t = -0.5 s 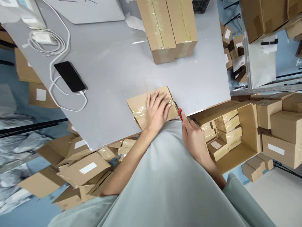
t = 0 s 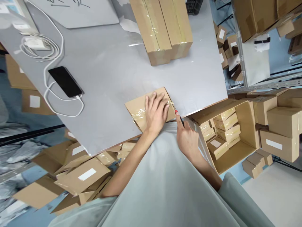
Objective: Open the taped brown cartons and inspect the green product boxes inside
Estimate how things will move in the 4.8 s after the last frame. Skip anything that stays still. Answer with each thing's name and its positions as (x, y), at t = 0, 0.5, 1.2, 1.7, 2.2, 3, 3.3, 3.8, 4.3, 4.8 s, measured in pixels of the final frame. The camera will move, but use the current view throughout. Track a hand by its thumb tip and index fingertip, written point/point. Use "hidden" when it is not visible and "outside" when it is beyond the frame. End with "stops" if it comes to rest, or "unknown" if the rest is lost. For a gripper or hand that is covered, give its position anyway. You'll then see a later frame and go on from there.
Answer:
small taped brown carton: (149, 108) (149, 108) (148, 108) (146, 110) (134, 118) (153, 105) stops
red and black utility knife: (178, 115) (180, 113) (175, 111) (189, 109) (185, 103) (179, 95) (155, 106) (143, 110) (139, 111) (182, 96)
left hand: (168, 105)/(169, 101) (168, 105)/(170, 100) (168, 105)/(170, 102) (163, 107)/(164, 102) (114, 131)/(111, 120) (130, 115)/(133, 113) (133, 114)/(135, 115) (136, 115)/(137, 115) (135, 115)/(136, 116) (133, 115)/(131, 116)
right hand: (183, 129)/(175, 113) (185, 128)/(180, 112) (179, 125)/(175, 109) (186, 114)/(188, 109) unknown

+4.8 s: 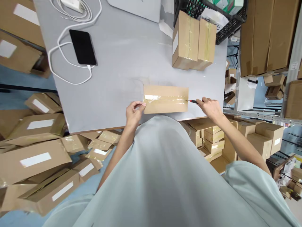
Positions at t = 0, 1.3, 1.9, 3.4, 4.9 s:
small taped brown carton: (166, 100) (177, 92) (176, 98) (177, 101) (174, 96)
red and black utility knife: (194, 102) (200, 91) (195, 96) (163, 116) (192, 101)
left hand: (145, 104)/(142, 105) (156, 102)/(154, 103) (157, 92)/(157, 87) (159, 94)/(159, 90) (190, 100)/(190, 96)
right hand: (198, 104)/(197, 104) (196, 94)/(196, 97) (191, 100)/(192, 98) (170, 128)/(166, 116) (194, 106)/(193, 97)

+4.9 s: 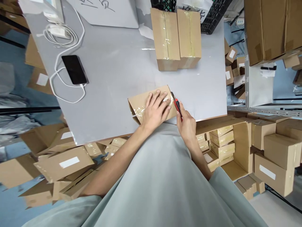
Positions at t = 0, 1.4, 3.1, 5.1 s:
small taped brown carton: (151, 105) (158, 112) (155, 113) (136, 109)
red and black utility knife: (177, 107) (181, 117) (192, 115) (192, 115)
left hand: (171, 108)/(173, 102) (176, 115)/(175, 109) (137, 115)/(135, 105) (126, 114)/(119, 104)
right hand: (178, 113)/(178, 102) (181, 131)/(182, 114) unknown

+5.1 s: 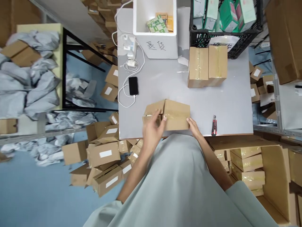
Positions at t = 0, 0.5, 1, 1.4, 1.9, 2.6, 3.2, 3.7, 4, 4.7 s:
small taped brown carton: (171, 115) (176, 118) (179, 119) (179, 116) (180, 117) (177, 119) (181, 116) (180, 117) (179, 116) (177, 120)
green and pink product box: hidden (176, 120) (176, 120) (176, 120) (176, 120) (176, 120) (180, 119) (178, 117) (179, 116) (164, 112)
left hand: (166, 118)/(162, 110) (168, 129)/(170, 118) (168, 131)/(172, 133) (171, 135)/(173, 139) (181, 139)/(177, 137) (163, 127)/(164, 119) (168, 121)/(170, 112) (188, 121)/(191, 121) (182, 120)/(188, 118) (156, 101)/(155, 90)
right hand: (186, 117)/(182, 116) (196, 119)/(195, 116) (195, 115)/(195, 105) (193, 95)/(199, 103) (192, 99)/(197, 99) (198, 126)/(198, 116) (202, 123)/(206, 115) (198, 126)/(201, 117) (198, 125)/(199, 117) (178, 130)/(180, 114)

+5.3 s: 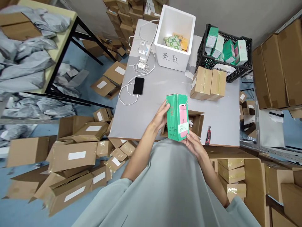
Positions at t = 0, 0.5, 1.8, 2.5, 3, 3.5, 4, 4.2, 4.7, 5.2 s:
green and pink product box: (177, 117) (178, 117) (180, 118) (182, 114) (185, 116) (185, 119) (183, 116) (184, 116) (186, 115) (186, 117)
left hand: (170, 103)/(175, 99) (178, 107)/(173, 97) (178, 108)/(173, 97) (178, 129)/(178, 116) (181, 132)/(178, 115) (175, 131)/(180, 121) (181, 133)/(178, 118) (180, 133)/(174, 115) (180, 133)/(173, 114) (179, 133)/(173, 116)
right hand: (186, 134)/(179, 129) (180, 135)/(182, 123) (181, 135)/(184, 120) (190, 129)/(191, 118) (190, 125)/(189, 114) (191, 127)/(188, 117) (189, 129)/(192, 116) (187, 129)/(190, 115) (184, 125)/(197, 109) (193, 121)/(205, 105)

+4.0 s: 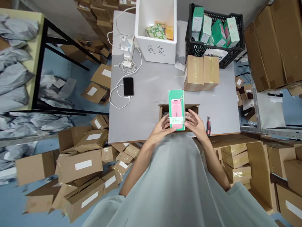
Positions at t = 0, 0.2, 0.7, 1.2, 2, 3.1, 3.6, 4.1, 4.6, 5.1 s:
green and pink product box: (176, 110) (178, 111) (180, 108) (180, 111) (184, 113) (176, 124) (188, 103) (193, 105) (194, 110) (182, 103)
left hand: (177, 128)/(173, 113) (176, 129)/(168, 111) (176, 128)/(166, 109) (175, 128)/(167, 112) (169, 120)/(172, 120) (169, 102)/(168, 106) (172, 112)/(175, 115) (183, 120)/(179, 113) (198, 129)/(198, 124) (170, 110)/(170, 110)
right hand: (184, 123)/(187, 108) (182, 123)/(184, 108) (178, 120)/(191, 101) (187, 113)/(198, 95) (189, 111)/(193, 99) (178, 144)/(175, 149) (199, 94)/(202, 89) (201, 89)/(191, 90) (193, 96)/(180, 96) (195, 90)/(194, 92)

